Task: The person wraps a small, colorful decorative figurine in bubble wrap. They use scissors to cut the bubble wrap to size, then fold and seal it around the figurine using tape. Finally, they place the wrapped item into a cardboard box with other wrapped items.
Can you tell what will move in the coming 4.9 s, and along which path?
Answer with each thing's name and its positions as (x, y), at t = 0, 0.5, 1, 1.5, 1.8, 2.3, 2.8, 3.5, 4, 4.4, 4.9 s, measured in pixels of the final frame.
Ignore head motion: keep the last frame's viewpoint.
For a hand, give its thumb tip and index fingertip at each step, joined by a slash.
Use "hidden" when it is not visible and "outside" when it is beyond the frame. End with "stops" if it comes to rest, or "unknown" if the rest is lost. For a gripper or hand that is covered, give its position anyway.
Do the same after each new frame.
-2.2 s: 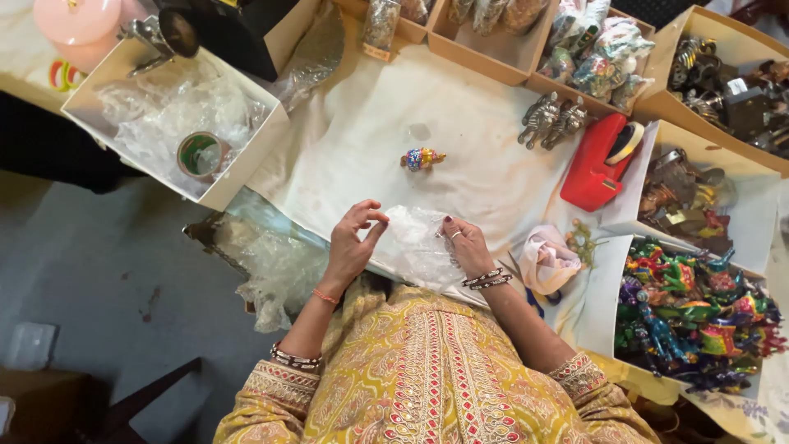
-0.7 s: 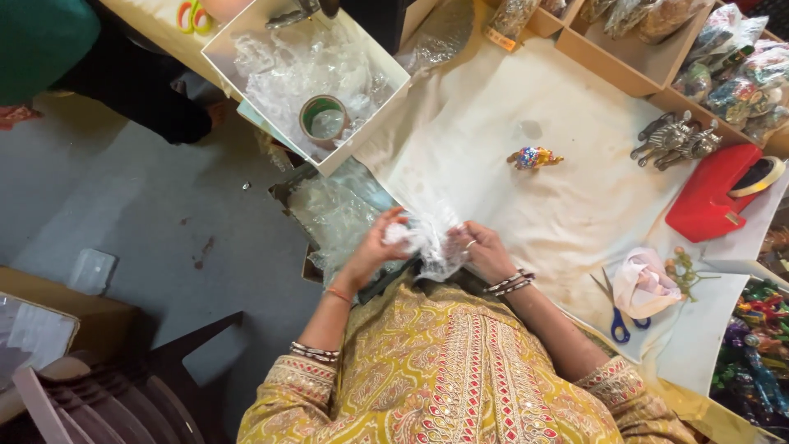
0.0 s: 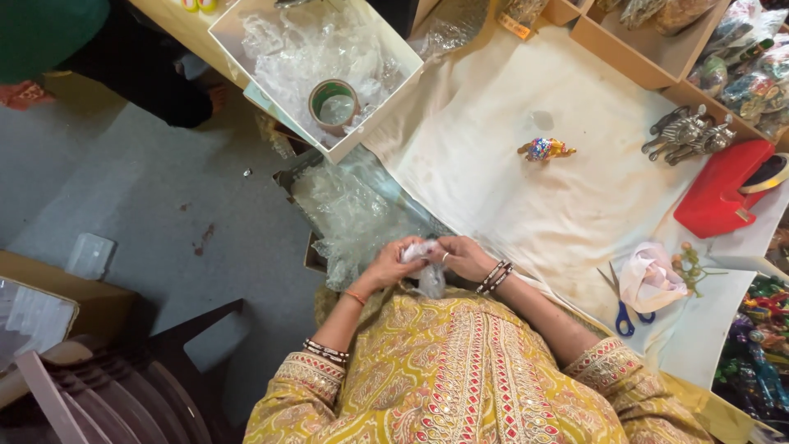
clear bubble wrap sheet: hidden hidden hidden hidden hidden (370, 234) (413, 248) (410, 249) (429, 232) (462, 219) (448, 222)
left hand: (422, 267)/(426, 239) (396, 242)/(379, 218) (390, 250)/(381, 251) (377, 217)/(379, 213) (360, 214)/(357, 215) (360, 220)/(359, 221) (408, 241)/(408, 242) (401, 265)/(383, 236) (363, 234)/(356, 228) (369, 230)/(347, 209) (415, 262)/(414, 248)
right hand: (432, 252)/(431, 260) (489, 240)/(497, 212) (494, 241)/(502, 210) (492, 240)/(501, 210) (493, 238)/(501, 209) (493, 238)/(501, 214) (434, 274)/(427, 246) (436, 258)/(423, 249) (542, 238)/(503, 238) (579, 223)/(548, 226) (527, 220)/(509, 225)

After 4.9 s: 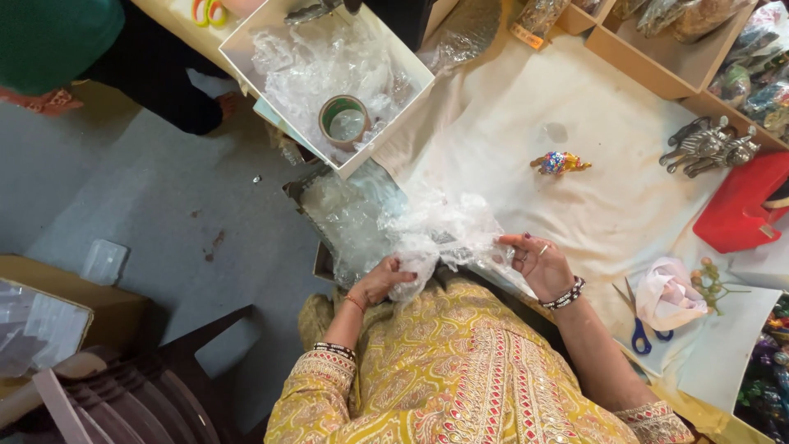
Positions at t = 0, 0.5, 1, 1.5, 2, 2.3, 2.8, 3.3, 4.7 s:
clear bubble wrap sheet: (449, 237) (501, 240) (510, 229) (513, 229) (503, 228) (503, 227) (533, 258) (598, 280) (538, 256)
left hand: (416, 276)/(415, 261) (358, 246)/(353, 241) (343, 249)/(302, 258) (334, 236)/(326, 234) (397, 265)/(383, 252) (389, 240)/(372, 238) (487, 232)/(466, 201) (565, 267)/(554, 259) (388, 256)/(386, 243)
right hand: (529, 236)/(510, 241) (577, 237)/(561, 241) (560, 252)/(554, 252) (562, 252)/(556, 251) (557, 255)/(546, 257) (559, 257)/(545, 256) (595, 276)/(589, 255) (668, 274)/(667, 259) (594, 249)/(594, 237)

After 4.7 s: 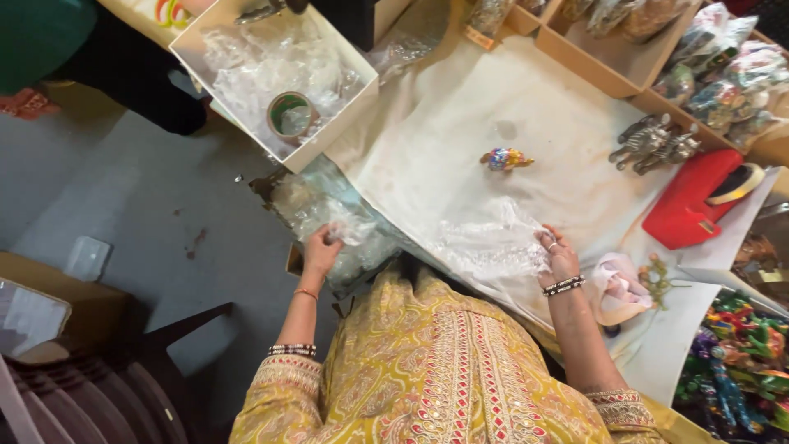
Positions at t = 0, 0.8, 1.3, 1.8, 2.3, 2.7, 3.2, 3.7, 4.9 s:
clear bubble wrap sheet: (493, 243) (481, 255) (463, 249) (494, 261) (533, 262) (521, 241) (535, 247) (524, 216) (506, 229)
left hand: (346, 242)/(345, 230) (316, 224)/(294, 211) (378, 199)/(380, 188) (502, 240)/(507, 235) (521, 233)/(520, 230) (496, 203)/(489, 207) (537, 218)/(531, 224) (515, 199)/(504, 200) (521, 202)/(516, 208)
right hand: (544, 235)/(545, 224) (527, 249)/(529, 238) (518, 234)/(516, 223) (558, 230)/(555, 219) (566, 238)/(565, 232) (558, 233)/(556, 234) (555, 235)/(544, 225) (559, 199)/(547, 205) (531, 213)/(536, 214)

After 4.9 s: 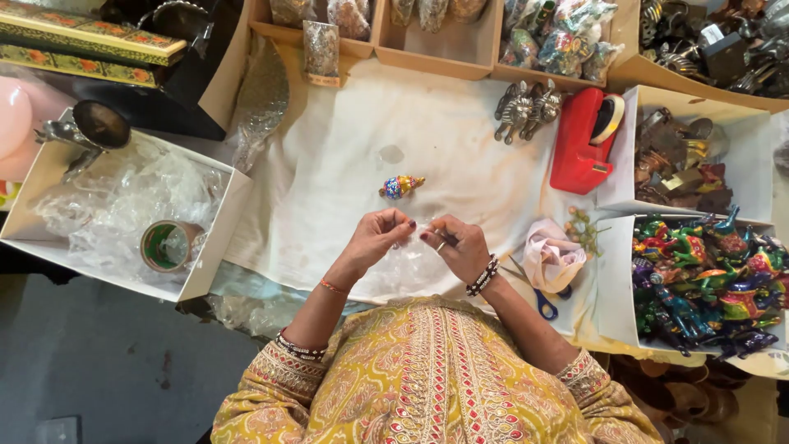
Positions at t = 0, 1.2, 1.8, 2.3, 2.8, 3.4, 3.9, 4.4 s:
clear bubble wrap sheet: (409, 259) (421, 247) (383, 239) (388, 245) (390, 241) (395, 240) (397, 246) (391, 256)
blue-handled scissors: (541, 292) (541, 292) (533, 285) (535, 289) (519, 311) (443, 272) (433, 265) (429, 262)
left hand: (413, 227)/(411, 234) (425, 238)/(425, 230) (388, 219)/(390, 222) (391, 225)/(393, 222) (394, 223)/(393, 222) (401, 234)/(400, 220) (407, 260)/(413, 220) (374, 236)/(405, 230)
right hand: (425, 235)/(431, 233) (447, 233)/(442, 230) (531, 304)/(541, 294) (540, 308)/(551, 285) (528, 329)/(527, 312) (449, 299)/(440, 276) (440, 287)/(427, 264) (447, 283)/(425, 270)

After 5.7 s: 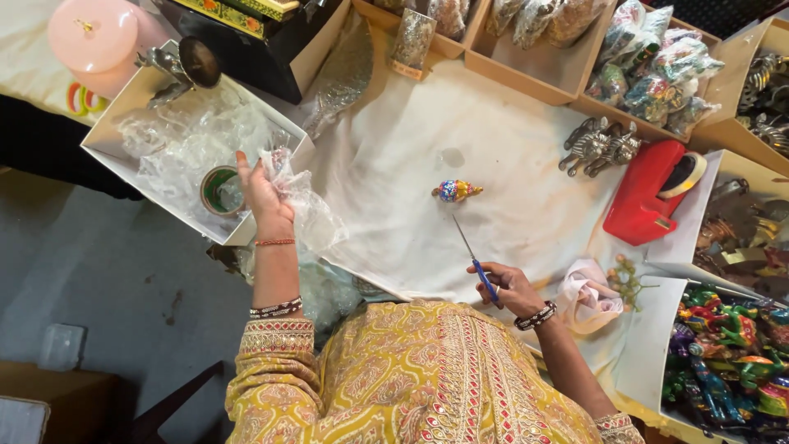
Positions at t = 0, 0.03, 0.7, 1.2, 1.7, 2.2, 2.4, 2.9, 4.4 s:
clear bubble wrap sheet: (302, 201) (303, 201) (377, 189) (467, 240) (459, 233) (462, 220) (458, 240) (466, 244) (473, 238)
blue-handled scissors: (477, 266) (477, 267) (525, 276) (553, 280) stops
left hand: (262, 158)/(240, 148) (261, 158)/(244, 146) (376, 177)/(376, 170) (462, 227)/(467, 231) (437, 206)/(445, 213) (451, 224)/(458, 211) (440, 217)/(444, 221) (456, 243)/(453, 211) (464, 253)/(463, 235)
right hand: (481, 288)/(470, 269) (481, 288)/(470, 270) (534, 296)/(538, 271) (467, 259)/(474, 222) (484, 240)/(475, 241) (483, 235)/(478, 234) (490, 233)/(485, 230) (502, 222)/(495, 223) (508, 227)/(494, 229)

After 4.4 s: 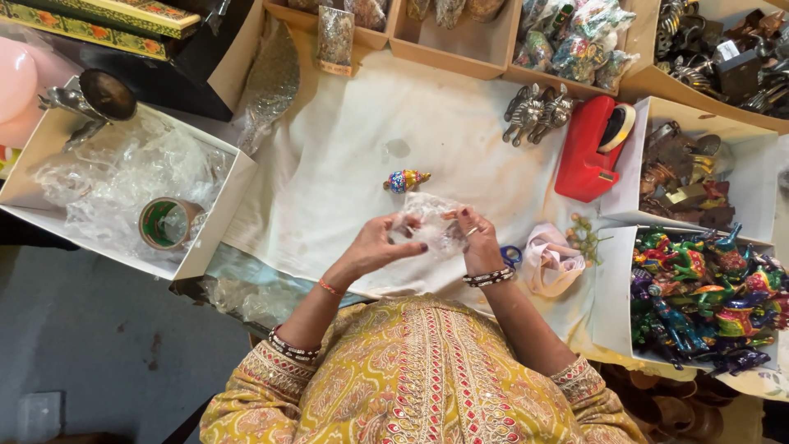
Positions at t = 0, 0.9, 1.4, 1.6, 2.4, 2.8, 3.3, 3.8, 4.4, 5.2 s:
clear bubble wrap sheet: (430, 228) (404, 247) (400, 236) (407, 240) (408, 235) (408, 234) (400, 228) (400, 228) (400, 228) (389, 221)
blue-handled scissors: (508, 257) (508, 257) (508, 257) (508, 257) (508, 257) (508, 257) (498, 235) (511, 251) stops
small colorful figurine: (406, 180) (406, 180) (406, 180) (406, 180) (406, 180) (406, 180) (406, 180) (406, 180) (403, 183) (533, 176)
left hand: (422, 245)/(420, 227) (397, 211)/(408, 203) (373, 197)/(383, 198) (374, 200)/(380, 206) (357, 232)/(347, 198) (406, 248)/(409, 241) (408, 269)/(407, 229) (410, 273)/(406, 228) (410, 275)/(405, 231) (411, 275)/(400, 230)
right hand: (464, 211)/(452, 216) (424, 233)/(423, 215) (439, 226)/(438, 228) (448, 218)/(446, 217) (451, 209)/(458, 211) (458, 212)/(466, 209) (493, 243)/(497, 234) (414, 256)/(413, 237) (425, 196)/(423, 175) (529, 186)/(547, 171)

